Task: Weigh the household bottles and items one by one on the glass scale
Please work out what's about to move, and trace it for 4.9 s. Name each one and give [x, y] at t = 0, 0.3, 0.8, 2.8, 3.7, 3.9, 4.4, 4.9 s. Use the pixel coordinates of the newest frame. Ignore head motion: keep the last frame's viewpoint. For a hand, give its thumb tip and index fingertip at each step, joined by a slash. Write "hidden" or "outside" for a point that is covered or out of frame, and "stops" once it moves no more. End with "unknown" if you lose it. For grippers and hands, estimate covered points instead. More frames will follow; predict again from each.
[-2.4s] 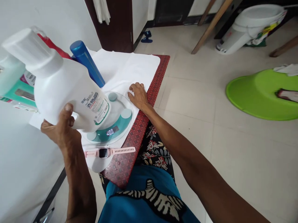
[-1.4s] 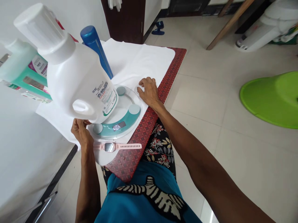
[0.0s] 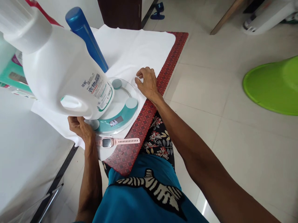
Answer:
white detergent jug: [64, 73] [64, 73] [64, 73] [64, 73] outside [137, 8] [141, 16] [141, 16]
left hand: [80, 115]/[78, 117] [81, 114]/[80, 115] [82, 113]/[82, 110] [27, 105]/[56, 95] outside/[95, 13] outside/[119, 16] [115, 14]/[104, 19] [76, 51]/[49, 51]
right hand: [131, 76]/[133, 77] [131, 75]/[133, 76] [135, 75]/[135, 77] [137, 77]/[137, 79] [140, 68]/[142, 75] [140, 68]/[142, 76] [138, 72]/[139, 79] [137, 74]/[138, 79]

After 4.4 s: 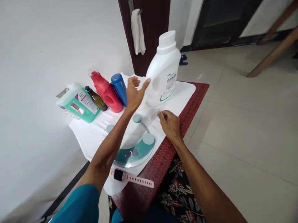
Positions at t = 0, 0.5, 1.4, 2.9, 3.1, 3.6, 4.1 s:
red detergent bottle: [106, 92] [106, 92] [102, 90] [110, 114] [110, 114] [110, 114] [114, 99]
left hand: [145, 78]/[137, 79] [114, 92]/[98, 91] [98, 86]/[105, 95] unknown

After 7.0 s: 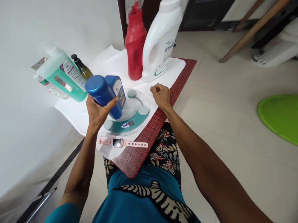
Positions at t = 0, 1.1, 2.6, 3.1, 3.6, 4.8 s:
blue shampoo bottle: hidden [114, 98] [185, 51] [152, 63] [154, 65] [154, 65]
dark olive pump bottle: [83, 68] [83, 68] [83, 68] [83, 68] [89, 80] [114, 98]
right hand: [151, 88]/[152, 92] [102, 105]/[114, 91] [170, 53]/[186, 45] [127, 66]/[135, 51] [83, 77]/[90, 73] [115, 98]/[123, 86]

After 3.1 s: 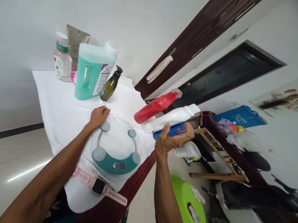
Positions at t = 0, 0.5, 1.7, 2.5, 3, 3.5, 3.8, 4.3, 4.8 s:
dark olive pump bottle: [111, 85] [109, 88] [137, 137] [137, 135] [141, 101] [141, 101] [141, 102] [150, 98] [150, 98]
translucent jug of green detergent: [95, 71] [95, 71] [95, 71] [95, 71] [95, 71] [95, 71] [95, 71] [95, 71] [101, 78]
right hand: [161, 120]/[171, 116] [107, 81]/[114, 82] [140, 139]/[144, 128] [137, 129]/[143, 122] [141, 94]/[146, 93] [142, 95]/[146, 93] [141, 94]/[151, 95] [82, 80]/[89, 78] [96, 66]/[95, 83]

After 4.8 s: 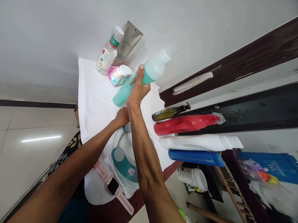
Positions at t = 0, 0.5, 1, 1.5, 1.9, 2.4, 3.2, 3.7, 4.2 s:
translucent jug of green detergent: [142, 77] [172, 76] [180, 139] [181, 149] [172, 138] [170, 134] [199, 126] [178, 98] [187, 101]
left hand: [131, 115]/[131, 118] [132, 119]/[133, 122] [131, 115]/[132, 118] [131, 115]/[132, 118] [135, 104]/[135, 110] [193, 183]/[183, 175] [260, 147]/[201, 148] [200, 86]/[183, 96] [173, 92]/[166, 90]
right hand: [146, 65]/[136, 82] [205, 79]/[177, 94] [254, 179]/[195, 175] [242, 200]/[188, 182] [194, 184]/[178, 178] [176, 167]/[162, 169] [183, 170]/[167, 171] [182, 169]/[168, 171] [185, 170]/[167, 170]

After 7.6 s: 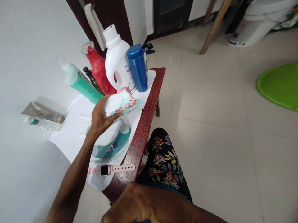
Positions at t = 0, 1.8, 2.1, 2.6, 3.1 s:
small clear bottle with white cap: [44, 124] [46, 124] [44, 130] [87, 127] [94, 125]
left hand: [122, 114]/[109, 96] [53, 122]/[45, 123] [55, 127]/[45, 128] [95, 128]/[87, 121] [85, 131]/[78, 119]

